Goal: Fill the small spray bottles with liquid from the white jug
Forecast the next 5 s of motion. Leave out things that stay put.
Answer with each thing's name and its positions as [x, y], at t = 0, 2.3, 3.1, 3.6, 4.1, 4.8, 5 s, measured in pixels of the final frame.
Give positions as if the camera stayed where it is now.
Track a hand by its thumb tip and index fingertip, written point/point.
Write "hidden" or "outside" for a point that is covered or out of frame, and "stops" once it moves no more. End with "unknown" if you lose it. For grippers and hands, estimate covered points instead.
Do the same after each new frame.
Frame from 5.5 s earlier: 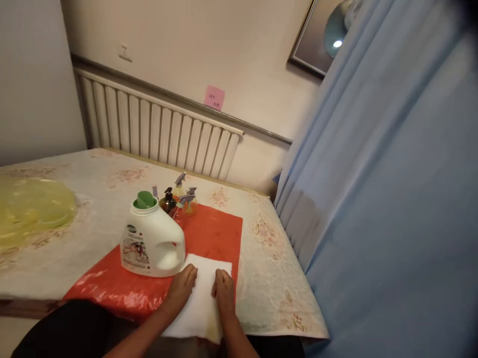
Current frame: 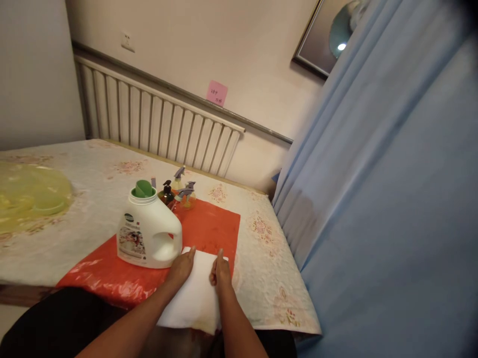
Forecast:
clear yellow spray bottle body: [187, 201] [190, 195] [192, 232] [184, 248] [179, 248] [176, 254] [175, 251]
grey trigger spray head with tube: [190, 186] [199, 186] [209, 218] [203, 224] [197, 232] [192, 235] [193, 235]
left hand: [194, 246]/[195, 260] [181, 198]/[186, 206] [184, 250]/[199, 253] [185, 250]/[199, 246] [183, 251]/[198, 248] [185, 249]/[201, 262] [183, 250]/[200, 254]
right hand: [222, 249]/[216, 265] [192, 197]/[196, 196] [201, 240]/[210, 232] unknown

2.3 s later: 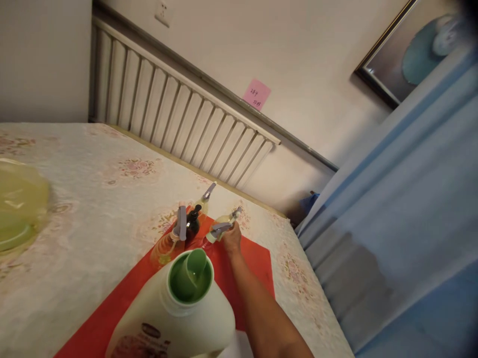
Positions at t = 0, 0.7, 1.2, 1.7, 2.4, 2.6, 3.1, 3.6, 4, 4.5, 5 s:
clear yellow spray bottle body: [223, 225] [270, 348] outside outside outside outside outside outside outside outside outside
grey trigger spray head with tube: [237, 214] [320, 337] outside outside outside outside outside outside outside outside outside
left hand: [210, 228]/[215, 239] outside/[253, 357] outside/[263, 356] outside [235, 355]/outside outside outside [237, 357]/outside outside [237, 354]/outside outside
right hand: [222, 225]/[226, 222] [270, 345]/[273, 316] unknown

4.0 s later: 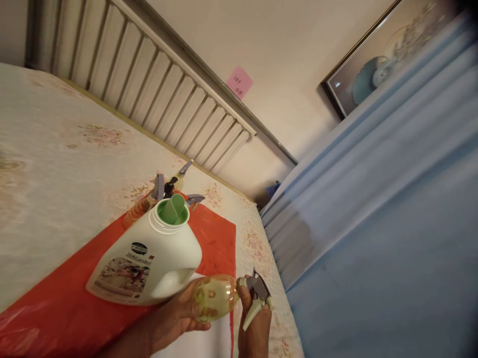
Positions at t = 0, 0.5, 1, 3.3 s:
grey trigger spray head with tube: [256, 288] [256, 289] [256, 289] [314, 293]
left hand: [205, 303]/[218, 281] [200, 281]/[217, 291] [205, 299]/[217, 282] [200, 282]/[213, 291]
right hand: [241, 281]/[244, 276] [240, 284]/[243, 278] [241, 282]/[244, 279] [294, 281]/[296, 276]

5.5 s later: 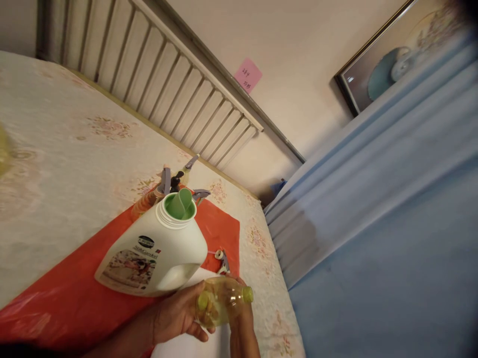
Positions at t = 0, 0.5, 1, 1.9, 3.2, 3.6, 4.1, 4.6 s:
clear yellow spray bottle body: [223, 299] [220, 290] [220, 295] [211, 296] [212, 299] [212, 301] [210, 304] [209, 304]
right hand: [228, 274]/[226, 277] [223, 301]/[227, 273] [224, 309]/[226, 276] [217, 308]/[215, 278] [212, 318]/[215, 281] [216, 319]/[218, 284] [219, 322]/[220, 285] [214, 320]/[217, 283]

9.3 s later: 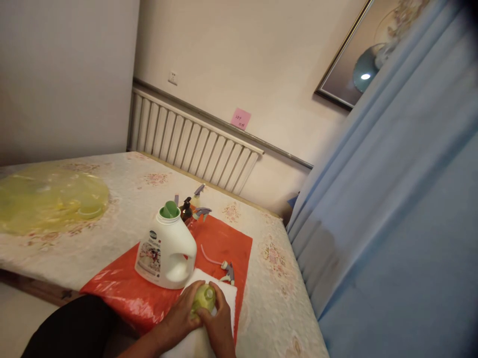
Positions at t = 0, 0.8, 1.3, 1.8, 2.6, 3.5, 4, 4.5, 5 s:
white detergent jug with green spout: [165, 250] [165, 250] [165, 250] [165, 250] [165, 250] [157, 239] [189, 239] [223, 290] [230, 314]
clear yellow spray bottle body: [204, 298] [203, 299] [204, 298] [204, 300] [182, 314] [134, 329] [136, 315] [162, 282] [172, 277]
left hand: [202, 316]/[204, 283] [201, 314]/[202, 283] [203, 318]/[205, 283] [202, 318]/[206, 283] [172, 334]/[181, 292] [123, 357]/[138, 309] [139, 326]/[137, 294] [168, 287]/[161, 267] [178, 280]/[174, 261]
right hand: [205, 313]/[210, 282] [201, 314]/[209, 281] [202, 314]/[210, 281] [201, 319]/[212, 283] [213, 276]/[216, 267] [165, 243]/[170, 241] [199, 234]/[205, 235] [229, 273]/[238, 274] [233, 297]/[232, 271]

